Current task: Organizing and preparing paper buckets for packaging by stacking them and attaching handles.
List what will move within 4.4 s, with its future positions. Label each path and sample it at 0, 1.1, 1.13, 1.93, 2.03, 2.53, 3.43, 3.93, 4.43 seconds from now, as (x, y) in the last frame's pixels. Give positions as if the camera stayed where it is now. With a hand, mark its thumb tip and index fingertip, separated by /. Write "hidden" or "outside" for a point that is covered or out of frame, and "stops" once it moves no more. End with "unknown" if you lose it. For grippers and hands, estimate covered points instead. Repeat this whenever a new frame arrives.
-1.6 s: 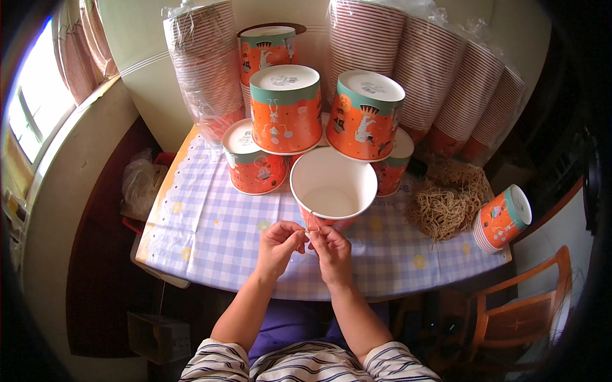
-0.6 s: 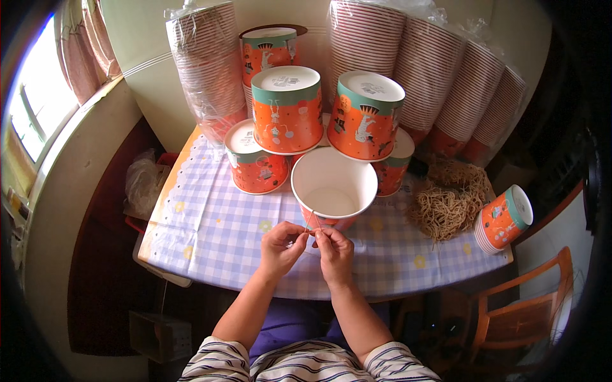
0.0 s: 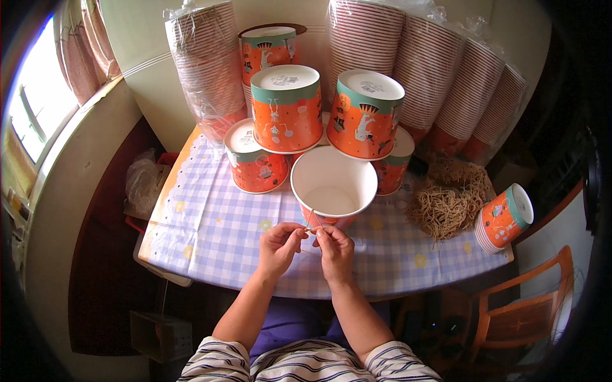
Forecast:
left hand: (300, 229)/(303, 228) (306, 235)/(307, 224) (307, 236)/(308, 225) (303, 231)/(304, 232) (303, 231)/(304, 233) (305, 237)/(305, 239) (303, 248)/(304, 247) (304, 250)/(304, 251) (306, 259)/(305, 259)
right hand: (320, 229)/(312, 230) (315, 230)/(312, 230) (315, 230)/(311, 230) (317, 229)/(314, 228) (318, 228)/(315, 228) (320, 227)/(316, 229) (305, 239)/(305, 239) (307, 241)/(304, 241) (311, 228)/(307, 228)

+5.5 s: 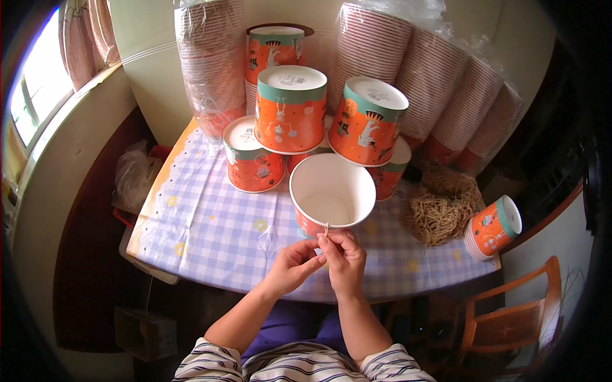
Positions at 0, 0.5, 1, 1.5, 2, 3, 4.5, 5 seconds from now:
piece of tan twine: (326, 234) (328, 244) (320, 248) (323, 253) (322, 258) (322, 258) (309, 258) (322, 248)
left hand: (324, 255)/(328, 246) (320, 264)/(324, 262) (313, 262)/(316, 260) (315, 264)/(316, 264) (316, 268)/(316, 268) (315, 266)/(317, 267) (290, 262)/(292, 264) (322, 261)/(314, 242)
right hand: (323, 238)/(322, 238) (324, 250)/(325, 248) (320, 252)/(317, 249) (324, 245)/(322, 243) (325, 240)/(321, 239) (325, 235)/(321, 240) (327, 240)/(330, 224) (328, 237)/(328, 224)

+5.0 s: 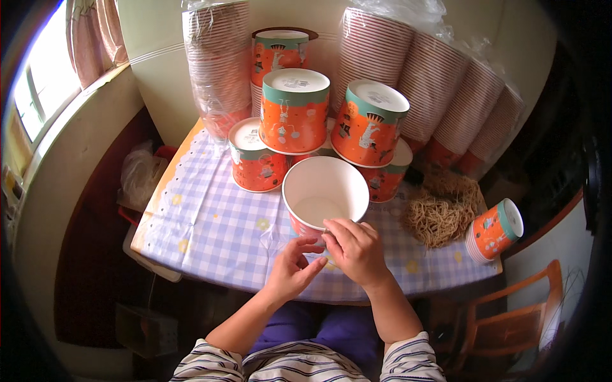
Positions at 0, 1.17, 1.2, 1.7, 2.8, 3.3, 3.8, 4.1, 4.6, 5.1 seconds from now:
piece of tan twine: (322, 246) (324, 240) (324, 240) (331, 237) stops
left hand: (323, 260)/(315, 241) (327, 246)/(325, 243) stops
right hand: (328, 236)/(329, 222) (331, 235)/(330, 219) (331, 235)/(330, 218) (364, 336)/(361, 334) (406, 338)/(415, 332) (406, 339)/(417, 336) (400, 341)/(413, 335) (397, 343)/(402, 343) (375, 344)/(376, 344) (359, 246)/(359, 246)

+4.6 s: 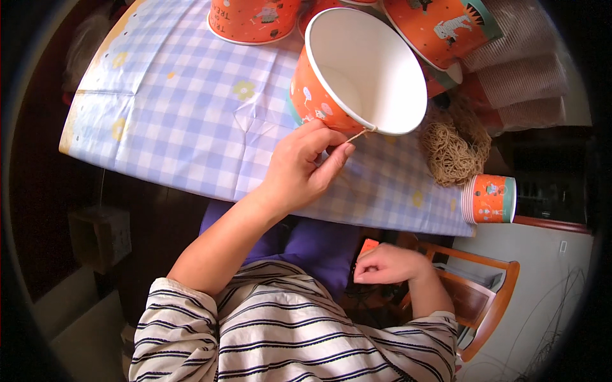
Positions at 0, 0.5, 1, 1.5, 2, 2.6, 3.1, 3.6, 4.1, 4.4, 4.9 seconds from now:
orange paper bucket with white interior: (360, 74) (360, 71) (355, 76) (345, 75) (335, 67) (329, 66) (335, 65) (364, 72) (380, 95) (371, 98) (388, 111)
piece of tan twine: (354, 138) (351, 135) (347, 137) (331, 157) (323, 177) (320, 179) (329, 160) (409, 168) (448, 182) (420, 192) (381, 184)
left hand: (349, 150)/(343, 147) (347, 145)/(342, 142) (339, 149)/(339, 142) (322, 146)/(329, 125) (348, 135)/(351, 127) (348, 131)/(345, 127) (359, 131)/(359, 125) (356, 230)/(371, 195) (291, 194)/(297, 204) (316, 182)/(320, 203) (330, 194)/(324, 210)
right hand: (359, 281)/(358, 279) (395, 163)/(394, 162) (352, 147)/(354, 137) (343, 138)/(344, 135) (339, 136)/(341, 133) (338, 135)/(342, 131) (341, 139)/(344, 135) (428, 206)/(417, 200) (461, 207)/(460, 205) (459, 200)/(458, 195) (437, 224)/(459, 218)

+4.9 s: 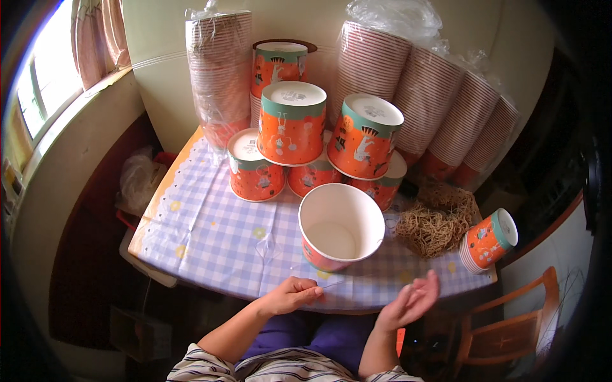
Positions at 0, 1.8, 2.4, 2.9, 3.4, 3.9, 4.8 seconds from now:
piece of tan twine: (359, 274) (311, 300) (310, 298) (310, 301) (340, 271) (362, 208) (356, 210)
left hand: (321, 288)/(322, 301) (304, 297)/(307, 301) (306, 300)/(305, 300) (304, 302)/(300, 302) (290, 260)/(291, 258) (298, 209)/(300, 204) (304, 205)/(298, 207)
right hand: (407, 286)/(428, 274) (313, 302)/(314, 296) (313, 302)/(315, 296) (312, 305)/(313, 299) (348, 274)/(350, 269) (366, 207)/(368, 204) (359, 210)/(360, 209)

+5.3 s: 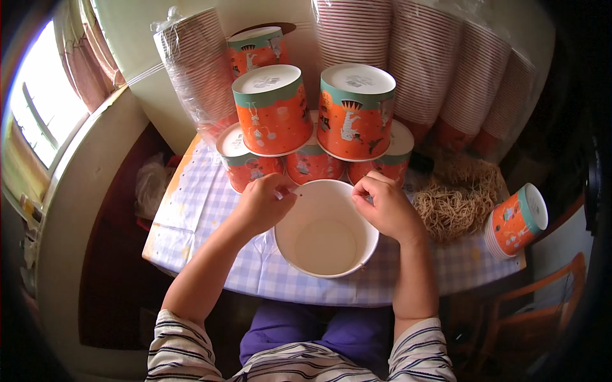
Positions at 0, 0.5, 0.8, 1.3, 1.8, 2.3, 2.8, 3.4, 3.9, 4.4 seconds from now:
orange paper bucket with white interior: (325, 227) (310, 229) (310, 229) (310, 229) (310, 229) (310, 229) (310, 229) (310, 229) (321, 230) (327, 234)
left hand: (293, 202)/(291, 192) outside/(430, 349) outside/(410, 354) outside/(409, 350) outside/(395, 367) (375, 357)/(405, 326) (334, 375)/(388, 362) (288, 212)/(281, 195) (295, 202)/(289, 190) (298, 201)/(292, 200)

